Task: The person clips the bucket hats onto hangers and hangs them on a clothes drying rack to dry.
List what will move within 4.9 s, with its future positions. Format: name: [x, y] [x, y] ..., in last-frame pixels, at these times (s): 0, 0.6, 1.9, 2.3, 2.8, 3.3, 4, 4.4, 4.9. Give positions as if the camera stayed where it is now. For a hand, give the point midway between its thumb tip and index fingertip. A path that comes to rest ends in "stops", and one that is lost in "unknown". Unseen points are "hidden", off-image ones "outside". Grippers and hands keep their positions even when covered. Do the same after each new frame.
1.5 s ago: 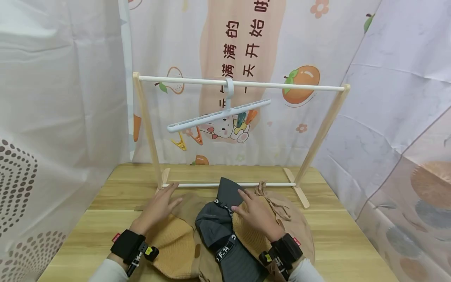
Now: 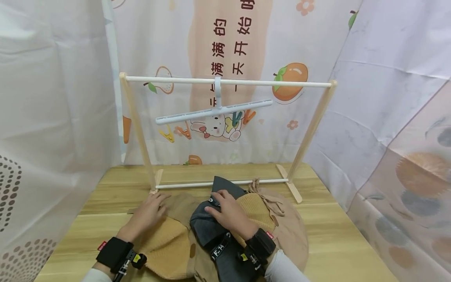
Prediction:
left hand: [172, 202] [171, 204] [174, 214] [169, 220] [161, 223] [159, 230] unknown
right hand: [211, 203] [200, 210] [173, 246] [164, 259] [166, 279] outside outside outside outside

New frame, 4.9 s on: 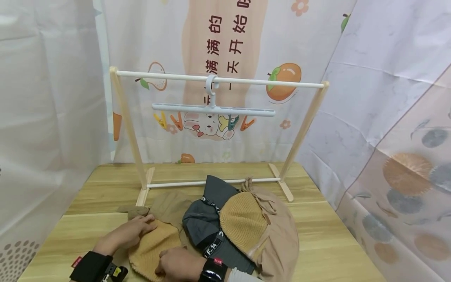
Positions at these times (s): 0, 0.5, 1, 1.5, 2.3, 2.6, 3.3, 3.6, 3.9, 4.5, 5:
straw bucket hat with khaki brim: [159, 237] [160, 239] [160, 238] [160, 237] [159, 234] [159, 232] [158, 231] [158, 231] [158, 231] [160, 223] [162, 221]
left hand: [153, 231] [154, 231] [153, 232] [151, 232] [143, 232] unknown
right hand: outside outside outside outside [163, 274] [166, 268] [167, 265] [167, 267] [161, 269] [164, 253] [165, 237]

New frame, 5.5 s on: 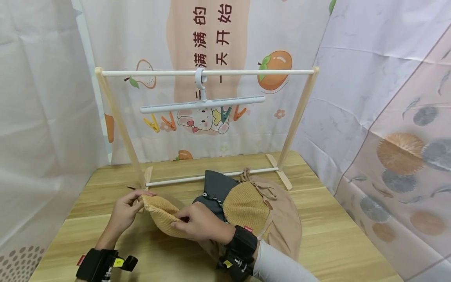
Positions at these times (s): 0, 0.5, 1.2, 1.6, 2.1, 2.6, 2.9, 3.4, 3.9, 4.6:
straw bucket hat with khaki brim: [169, 219] [172, 215] [175, 213] [176, 212] [177, 208] [178, 204] [178, 200] [178, 195] [182, 191] [189, 186]
left hand: [153, 197] [152, 192] [152, 186] [154, 185] [153, 182] [152, 179] [154, 175] [156, 167] [162, 162] [168, 157]
right hand: [173, 228] [180, 224] [184, 214] [190, 208] [193, 200] [193, 195] [193, 191] [194, 191] [197, 188] [201, 182]

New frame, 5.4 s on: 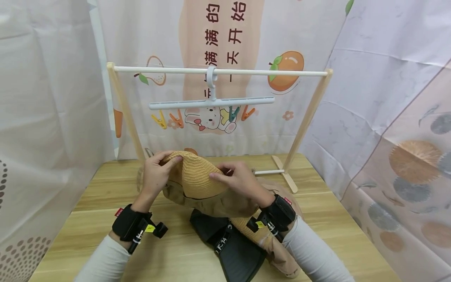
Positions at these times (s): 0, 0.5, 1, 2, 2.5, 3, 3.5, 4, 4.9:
straw bucket hat with khaki brim: [202, 184] [204, 182] [208, 182] [213, 179] [213, 178] [216, 176] [221, 175] [225, 173] [230, 172]
left hand: [183, 155] [188, 155] [191, 154] [197, 151] [199, 150] [203, 149] [209, 148] [216, 148] [224, 145]
right hand: [214, 177] [216, 171] [220, 169] [224, 166] [224, 166] [228, 163] [232, 161] [236, 160] [240, 157]

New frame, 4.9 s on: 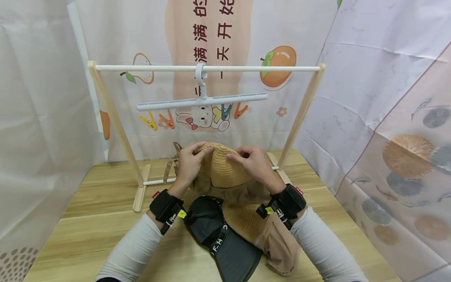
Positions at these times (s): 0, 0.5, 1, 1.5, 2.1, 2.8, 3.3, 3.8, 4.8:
straw bucket hat with khaki brim: [222, 173] [225, 171] [227, 169] [227, 167] [228, 164] [227, 158] stops
left hand: [215, 146] [217, 145] [217, 142] [219, 140] [220, 138] [219, 132] [221, 130] [223, 130] [227, 132]
right hand: [232, 157] [234, 153] [236, 148] [236, 146] [238, 141] [244, 132] [247, 121] [245, 114] [238, 110]

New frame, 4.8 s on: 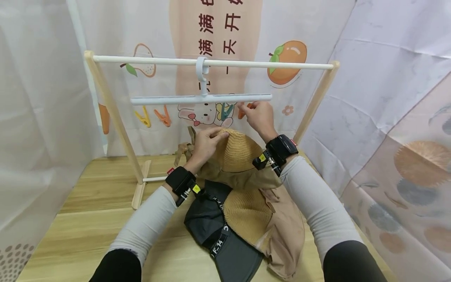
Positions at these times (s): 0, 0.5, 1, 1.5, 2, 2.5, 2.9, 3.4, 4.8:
straw bucket hat with khaki brim: [235, 158] [235, 158] [235, 158] [239, 155] [240, 158] [240, 158] [238, 156] [234, 154] [228, 150]
light blue hanger with colored clips: [204, 99] [200, 100] [194, 102] [197, 103] [197, 101] [195, 100] [192, 100] [184, 99] [185, 98]
left hand: [232, 131] [232, 129] [233, 126] [231, 127] [236, 123] [234, 125] [232, 125] [221, 131] [220, 131]
right hand: [245, 109] [240, 111] [238, 113] [239, 117] [242, 115] [248, 132] [255, 145] [252, 143] [251, 137]

